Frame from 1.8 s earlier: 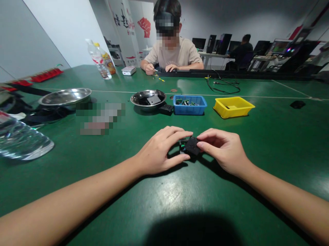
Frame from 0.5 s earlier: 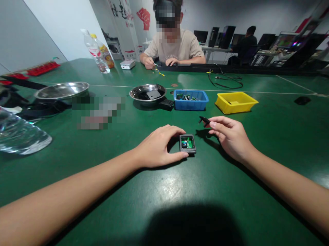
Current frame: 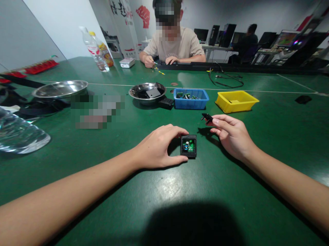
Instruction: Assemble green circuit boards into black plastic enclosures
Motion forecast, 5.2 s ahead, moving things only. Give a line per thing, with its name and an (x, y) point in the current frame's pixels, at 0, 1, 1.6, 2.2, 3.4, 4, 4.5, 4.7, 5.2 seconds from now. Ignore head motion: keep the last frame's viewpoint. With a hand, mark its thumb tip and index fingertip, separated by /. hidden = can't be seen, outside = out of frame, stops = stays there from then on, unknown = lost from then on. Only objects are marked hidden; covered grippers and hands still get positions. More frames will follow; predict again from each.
black plastic enclosure with circuit board: (189, 146) (188, 141) (175, 122) (185, 135) (182, 130) (188, 143) stops
black plastic lid: (208, 118) (203, 122) (203, 122) (194, 160) (205, 128) (192, 140) stops
left hand: (187, 159)/(189, 137) (187, 155)/(187, 132) (170, 114)/(176, 124) (184, 147)/(185, 126) (185, 138)/(180, 124) (190, 160)/(190, 131) stops
right hand: (212, 121)/(212, 120) (206, 129)/(206, 125) (207, 127)/(207, 123) (200, 165)/(183, 139) (210, 131)/(207, 117) (197, 152)/(197, 134) (197, 151)/(196, 136) (196, 152)/(195, 139) (197, 152)/(191, 142)

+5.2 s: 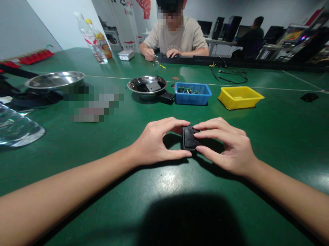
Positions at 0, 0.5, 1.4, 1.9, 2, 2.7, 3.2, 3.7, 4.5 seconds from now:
black plastic enclosure with circuit board: (190, 139) (190, 139) (190, 140) (192, 139) (191, 138) (191, 132) (190, 134) stops
left hand: (191, 156)/(192, 127) (192, 157)/(192, 127) (191, 158)/(194, 128) (192, 157)/(194, 127) (192, 155)/(193, 125) (190, 136)/(189, 125) (189, 132)/(188, 131) (192, 135)/(190, 134) (192, 132)/(189, 130)
right hand: (199, 149)/(193, 138) (199, 148)/(193, 136) (196, 150)/(196, 134) (196, 148)/(199, 129) (199, 140)/(199, 123) (197, 134)/(198, 128) (194, 141)/(199, 131) (198, 133)/(197, 131) (196, 129)/(197, 130)

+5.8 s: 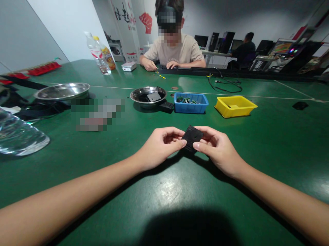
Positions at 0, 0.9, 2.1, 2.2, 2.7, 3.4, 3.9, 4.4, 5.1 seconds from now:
right hand: (192, 146)/(191, 132) (194, 143)/(188, 139) (193, 141)/(189, 138) (193, 141)/(189, 136) (192, 146)/(189, 138) (193, 144)/(189, 134) (195, 143)/(191, 138) (198, 140)/(193, 138) (193, 146)/(189, 137)

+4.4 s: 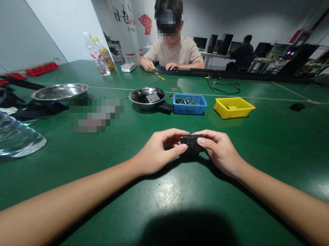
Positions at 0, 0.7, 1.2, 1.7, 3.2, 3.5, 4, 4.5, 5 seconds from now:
black plastic enclosure with circuit board: (192, 143) (188, 141) (189, 142) (189, 143) (151, 118) (154, 116) stops
black plastic lid: (192, 144) (188, 141) (189, 142) (189, 143) (151, 118) (154, 115) stops
steel bowl of black enclosures: (147, 98) (147, 98) (147, 98) (147, 98) (147, 98) (147, 98) (146, 97) (166, 106) (157, 96)
empty black plastic enclosure: hidden hidden hidden hidden hidden hidden hidden (184, 100) (228, 109)
left hand: (189, 148)/(190, 137) (188, 142)/(187, 138) (188, 145)/(187, 139) (187, 149)/(189, 139) (148, 111)/(144, 123) (140, 105)/(140, 117) (137, 102)/(132, 98) (142, 105)/(149, 99) (139, 100)/(141, 95)
right hand: (196, 141)/(191, 139) (191, 147)/(187, 138) (192, 148)/(189, 139) (192, 142)/(190, 140) (203, 139)/(198, 140) (204, 137)/(200, 140) (206, 130)/(203, 135) (187, 112)/(183, 92) (224, 121)/(221, 101)

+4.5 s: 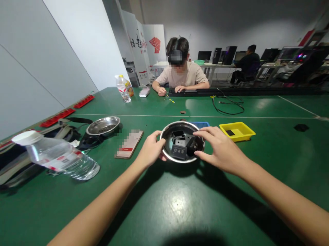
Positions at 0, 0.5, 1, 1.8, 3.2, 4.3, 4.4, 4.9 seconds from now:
steel bowl of black enclosures: (181, 142) (173, 129) (162, 122) stops
empty black plastic enclosure: (195, 144) (227, 150) (207, 175) (202, 181) stops
blue tray of circuit boards: (203, 126) (203, 126) (203, 126) (198, 129) (196, 147) (199, 147) (199, 145) (197, 126)
green circuit board: hidden hidden hidden hidden (195, 149) (215, 182) stops
left hand: (165, 143)/(169, 136) (160, 134)/(161, 129) (157, 125)/(156, 121) (186, 156)/(186, 149) (193, 162)/(188, 147) (194, 166)/(188, 145) (194, 163)/(188, 139) (190, 156)/(190, 158)
right hand: (197, 151)/(194, 136) (225, 159)/(222, 140) (211, 183)/(203, 167) (206, 139)/(205, 133) (194, 150)/(193, 147) (213, 160)/(212, 155) (213, 155)/(213, 155) (206, 131)/(206, 130)

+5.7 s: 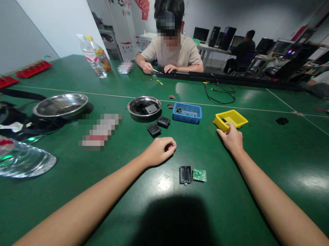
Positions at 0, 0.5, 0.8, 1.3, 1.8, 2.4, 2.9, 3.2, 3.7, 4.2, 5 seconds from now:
empty black plastic enclosure: (186, 175) (186, 175) (186, 175) (186, 175) (186, 175) (186, 175) (186, 175) (186, 175) (185, 172) (177, 156) (178, 154)
green circuit board: (199, 176) (199, 176) (199, 176) (199, 176) (199, 176) (199, 176) (199, 176) (199, 176) (203, 171) (200, 156) (194, 150)
yellow plastic tray: (230, 121) (214, 116) (184, 130) (182, 131) (183, 131) (221, 115) (228, 119) stops
black plastic lid: hidden (211, 129) (183, 141) (181, 142) (181, 143) (177, 139) (179, 146) (179, 147) (179, 147) hidden hidden
left hand: (174, 148)/(175, 151) (176, 149)/(179, 145) (181, 154)/(185, 148) (183, 155)/(178, 150) (182, 152)/(184, 149) (174, 141)/(175, 141) (178, 147)/(179, 143) (180, 158)/(180, 149) (187, 182)/(190, 167) (173, 164)/(184, 154) (179, 162)/(179, 152)
right hand: (218, 130)/(223, 125) (213, 137)/(210, 135) (195, 149)/(192, 147) (194, 150)/(191, 148) (194, 150)/(191, 149) (218, 131)/(218, 131) (216, 127)/(218, 125) (210, 145)/(207, 139) (199, 174)/(198, 168) (197, 158)/(196, 150) (193, 153)/(191, 146)

